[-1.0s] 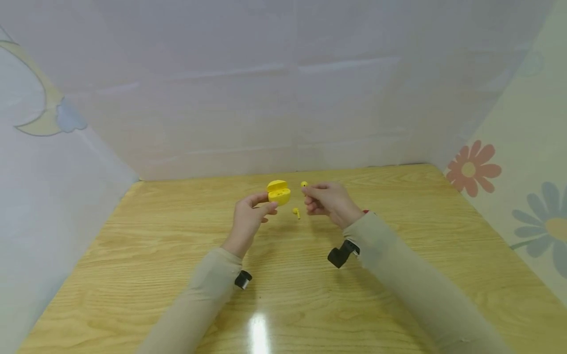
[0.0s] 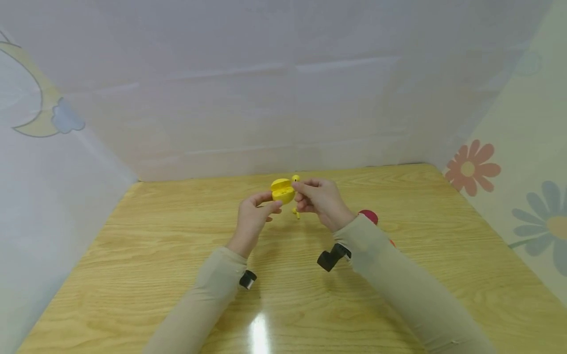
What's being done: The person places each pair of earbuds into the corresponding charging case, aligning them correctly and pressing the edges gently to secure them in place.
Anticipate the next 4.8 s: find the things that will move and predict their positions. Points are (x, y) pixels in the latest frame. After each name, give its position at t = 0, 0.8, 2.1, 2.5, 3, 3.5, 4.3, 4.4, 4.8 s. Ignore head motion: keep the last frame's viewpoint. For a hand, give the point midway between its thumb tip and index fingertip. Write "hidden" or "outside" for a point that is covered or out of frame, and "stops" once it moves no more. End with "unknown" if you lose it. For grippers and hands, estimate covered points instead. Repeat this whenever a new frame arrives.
yellow earbud: (296, 179) (290, 179) (286, 187) (284, 186) (282, 187) (285, 189) stops
right hand: (300, 185) (292, 185) (304, 186) (307, 194) (308, 203) (309, 212) (301, 216) stops

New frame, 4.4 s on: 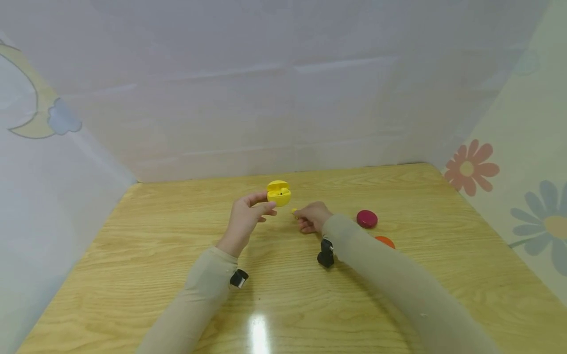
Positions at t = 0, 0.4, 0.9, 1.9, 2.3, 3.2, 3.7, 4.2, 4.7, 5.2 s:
yellow earbud: (294, 211) (294, 210) (300, 207) (307, 198) (308, 198) (303, 195) (293, 190) (288, 191) stops
left hand: (280, 199) (281, 199) (282, 200) (281, 202) (283, 202) (286, 204) (290, 205) (292, 204) stops
right hand: (300, 217) (299, 218) (306, 213) (312, 206) (312, 203) (308, 202) (299, 197) (292, 197) stops

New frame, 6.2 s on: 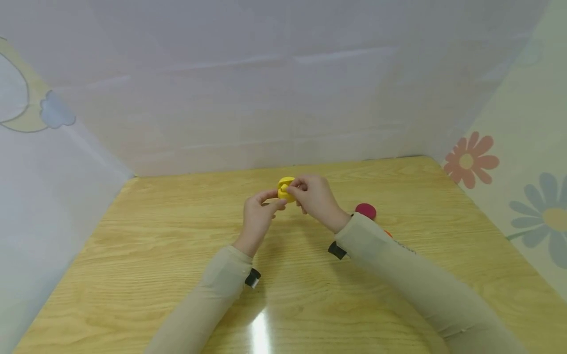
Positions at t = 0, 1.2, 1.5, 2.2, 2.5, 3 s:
yellow earbud charging case: (284, 191) (291, 186) (292, 185) (296, 185) (299, 183) (318, 179)
left hand: (291, 195) (292, 191) (293, 190) (296, 187) (302, 186) (320, 182)
right hand: (292, 191) (301, 177) (302, 178) (307, 179) (312, 181) (329, 178)

